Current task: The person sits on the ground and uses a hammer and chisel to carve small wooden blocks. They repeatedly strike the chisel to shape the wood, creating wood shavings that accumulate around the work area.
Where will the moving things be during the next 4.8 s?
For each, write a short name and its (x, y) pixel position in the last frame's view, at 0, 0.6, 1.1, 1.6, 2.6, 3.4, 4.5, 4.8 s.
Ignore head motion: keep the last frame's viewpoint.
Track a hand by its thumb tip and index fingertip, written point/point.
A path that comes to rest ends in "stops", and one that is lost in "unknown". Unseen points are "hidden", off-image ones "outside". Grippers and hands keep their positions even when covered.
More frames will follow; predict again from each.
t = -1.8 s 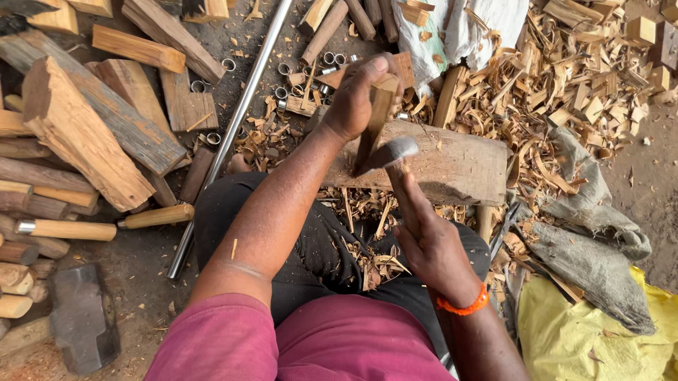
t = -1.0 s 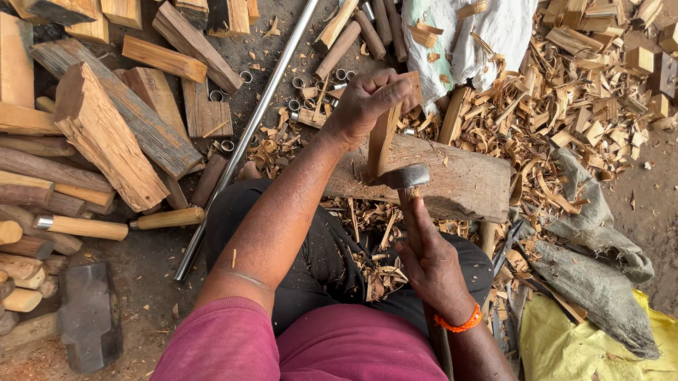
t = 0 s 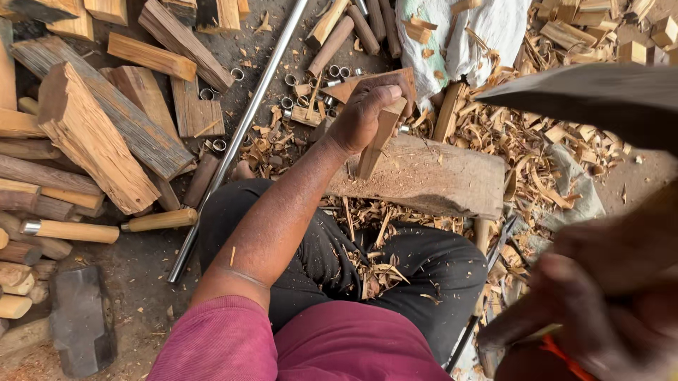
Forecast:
steel adze with wooden handle: (630, 169) (479, 178) (508, 185) (589, 206) (503, 198) (441, 185) (405, 185) (418, 179)
left hand: (391, 92)/(403, 110) (390, 84)/(403, 103) (387, 92)/(402, 108) (410, 99)/(405, 107) (403, 93)/(399, 102) (414, 82)/(410, 85) (390, 86)/(388, 95) (375, 58)/(392, 86)
right hand: (470, 246)/(490, 207) (459, 241)/(517, 192) (482, 254)/(552, 193) (485, 266)/(549, 209) (462, 257)/(521, 204) (426, 245)/(450, 188) (404, 237)/(419, 178) (416, 235)/(435, 177)

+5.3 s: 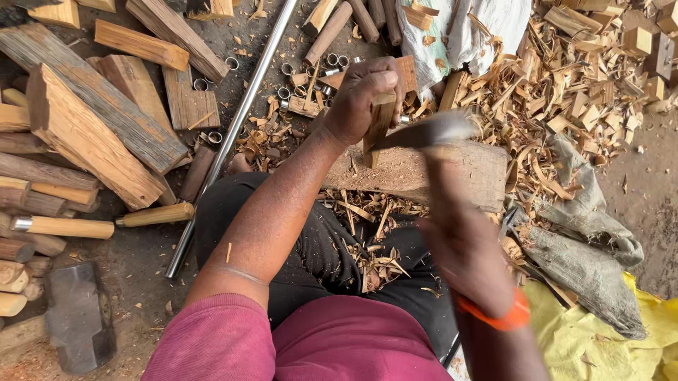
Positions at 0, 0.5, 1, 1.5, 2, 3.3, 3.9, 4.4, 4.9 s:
steel adze with wooden handle: (443, 159) (457, 155) (456, 164) (496, 176) (475, 178) (406, 154) (416, 159) (456, 169) (475, 180)
short hewn wooden stick: (377, 129) (378, 127) (376, 123) (367, 127) (363, 119) (365, 177) stops
left hand: (387, 74)/(392, 96) (387, 74)/(389, 92) (382, 67)/(389, 85) (383, 67)/(386, 97) (373, 49)/(377, 82) (303, 165)/(296, 130) (248, 209)/(229, 184) outside outside
right hand: (442, 230)/(489, 170) (436, 223)/(456, 161) (428, 225)/(457, 158) (448, 234)/(502, 178) (428, 231)/(463, 165) (391, 210)/(416, 161) (404, 213)/(429, 165) (429, 216)/(460, 172) (448, 228)/(485, 188)

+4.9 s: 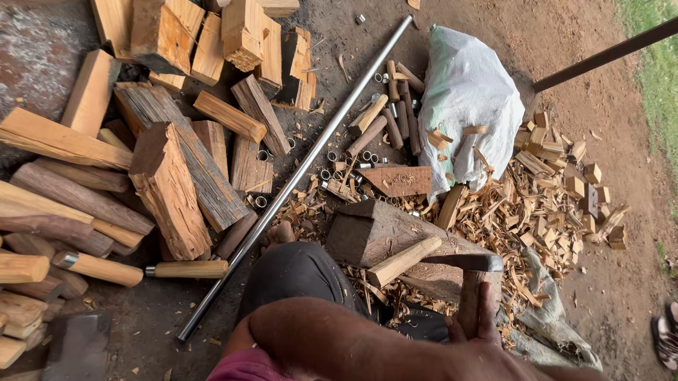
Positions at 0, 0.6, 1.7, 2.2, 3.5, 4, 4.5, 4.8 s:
steel adze with wooden handle: (472, 278) (438, 252) (439, 274) (440, 277) (493, 273) (531, 262) (496, 258) (540, 272)
short hewn wooden stick: (405, 261) (403, 237) (409, 197) (411, 199) (422, 233) (420, 231) stops
left hand: outside (386, 259)/(379, 214) (423, 176)/(421, 163) (416, 171)/(415, 169) (434, 195)/(431, 212) (438, 191)/(427, 209) (436, 187)/(433, 204) (433, 183)/(428, 203)
right hand: (446, 320)/(481, 286) (420, 292)/(451, 259) (420, 318)/(454, 282) (419, 322)/(454, 281) (474, 335)/(508, 280) (502, 330)/(551, 273) (483, 337)/(521, 290) (488, 322)/(524, 274)

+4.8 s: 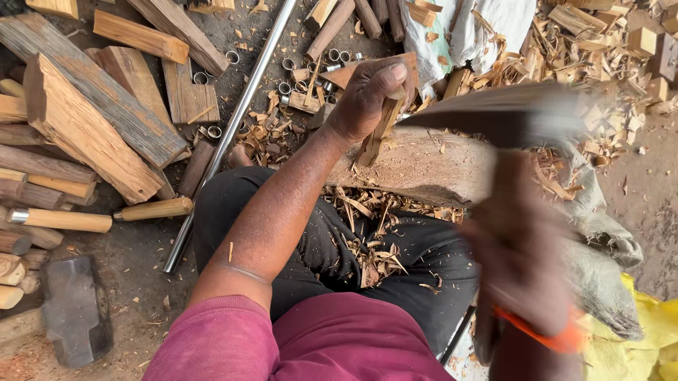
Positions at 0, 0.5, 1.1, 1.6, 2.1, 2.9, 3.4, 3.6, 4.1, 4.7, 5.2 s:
steel adze with wooden handle: (512, 157) (499, 169) (408, 160) (408, 165) (429, 176) (433, 154) (409, 164) (522, 180) (560, 187) (507, 186) (478, 180)
short hewn wooden stick: (380, 129) (381, 128) (378, 115) (376, 120) (369, 117) (375, 132) (377, 123) stops
left hand: (395, 69)/(398, 97) (395, 67)/(398, 95) (384, 61)/(390, 87) (385, 60)/(388, 85) (395, 49)/(389, 74) (395, 76)/(392, 104) (393, 69)/(392, 95) (390, 68)/(393, 92) (393, 75)/(392, 102) stops
right hand: (449, 225)/(487, 163) (447, 230)/(478, 185) (408, 217)/(426, 152) (406, 220)/(418, 159) (417, 227)/(441, 175) (426, 223)/(453, 163) (410, 223)/(423, 164) (458, 246)/(507, 182) (493, 239)/(604, 170) (430, 222)/(487, 149) (432, 225)/(473, 164)

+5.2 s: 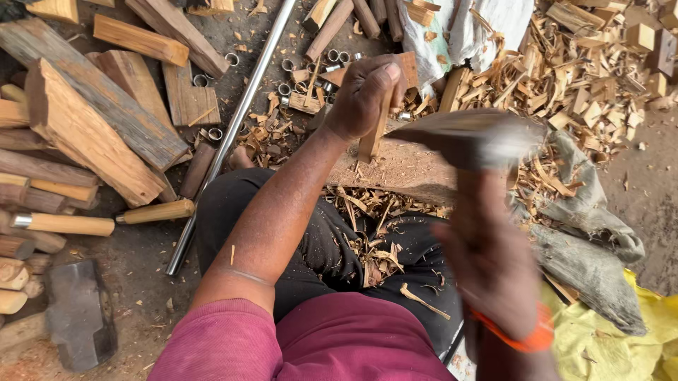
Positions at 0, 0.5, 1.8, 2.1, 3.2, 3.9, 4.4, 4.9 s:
steel adze with wooden handle: (480, 178) (486, 179) (416, 175) (421, 169) (409, 164) (580, 173) (565, 179) (501, 181)
left hand: (391, 72)/(392, 99) (375, 68)/(379, 93) (369, 43)/(381, 81) (375, 56)/(385, 89) (393, 63)/(392, 90) (392, 68)/(392, 94) (391, 61)/(394, 90) (386, 59)/(390, 86)
right hand: (435, 223)/(474, 162) (438, 230)/(466, 172) (415, 236)/(434, 181) (414, 231)/(437, 177) (426, 217)/(446, 155) (501, 243)/(596, 174) (497, 244)/(585, 178) (463, 232)/(526, 167)

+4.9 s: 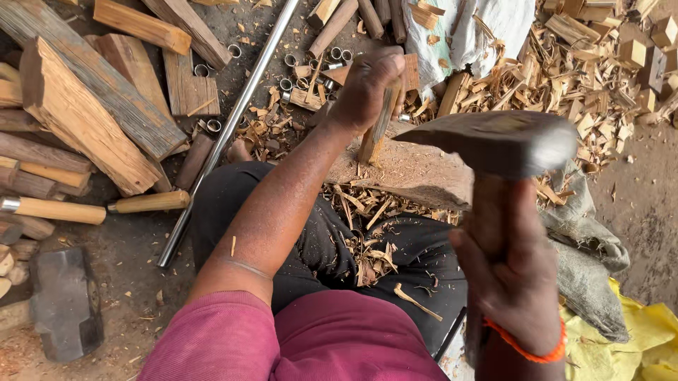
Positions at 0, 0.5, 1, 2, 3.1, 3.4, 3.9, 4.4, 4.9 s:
steel adze with wooden handle: (500, 185) (410, 175) (429, 174) (449, 153) (453, 156) (621, 183) (581, 193) (519, 197) (517, 206)
short hewn wooden stick: (380, 122) (366, 114) (368, 111) (377, 132) (370, 127) (378, 138) (376, 132) (376, 132) (379, 139)
left hand: (390, 59)/(392, 87) (358, 26)/(384, 71) (361, 29)/(378, 67) (399, 71)/(395, 101) (387, 61)/(388, 89) (404, 91)/(400, 114) (398, 81)/(398, 103) (399, 79)/(393, 104) (401, 72)/(392, 91)
right hand: (460, 234)/(525, 172) (407, 229)/(428, 177) (413, 221)/(444, 165) (434, 216)/(465, 147) (431, 222)/(467, 156) (541, 256)/(580, 223) (495, 240)/(578, 175) (464, 247)/(528, 185) (456, 240)/(518, 173)

